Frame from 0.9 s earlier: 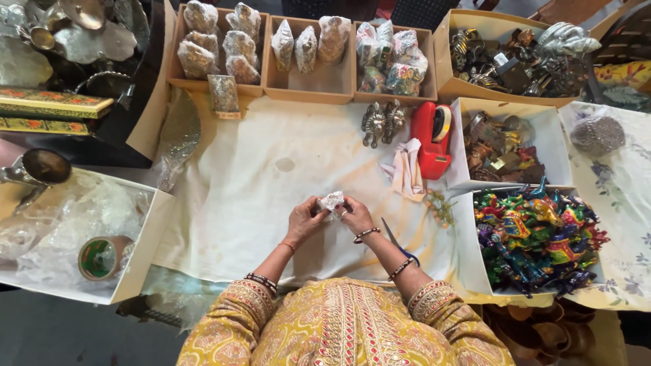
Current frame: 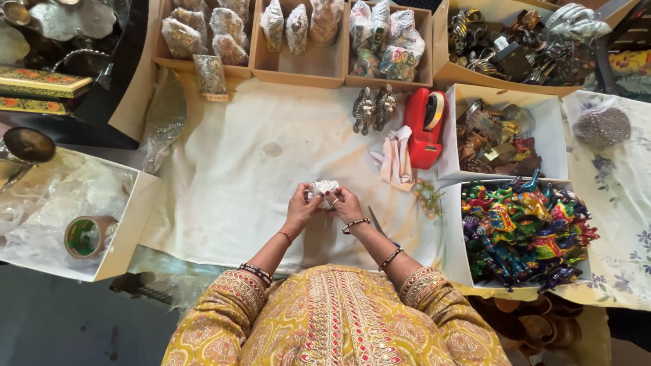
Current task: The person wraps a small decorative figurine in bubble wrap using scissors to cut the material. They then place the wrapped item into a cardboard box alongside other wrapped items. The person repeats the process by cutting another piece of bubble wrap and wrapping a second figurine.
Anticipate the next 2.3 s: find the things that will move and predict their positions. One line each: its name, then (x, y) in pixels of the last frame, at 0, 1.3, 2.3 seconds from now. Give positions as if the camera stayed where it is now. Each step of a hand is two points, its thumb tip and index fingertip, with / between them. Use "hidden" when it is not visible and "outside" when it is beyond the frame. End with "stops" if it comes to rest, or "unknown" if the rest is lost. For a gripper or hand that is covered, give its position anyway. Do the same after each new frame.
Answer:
small bubble-wrapped figurine: (323, 188) (322, 193) (296, 196)
left hand: (322, 196)/(316, 188) (320, 201)/(319, 194) (288, 200)/(288, 190)
right hand: (328, 192)/(328, 192) (325, 205)/(324, 190) (346, 194)/(341, 194)

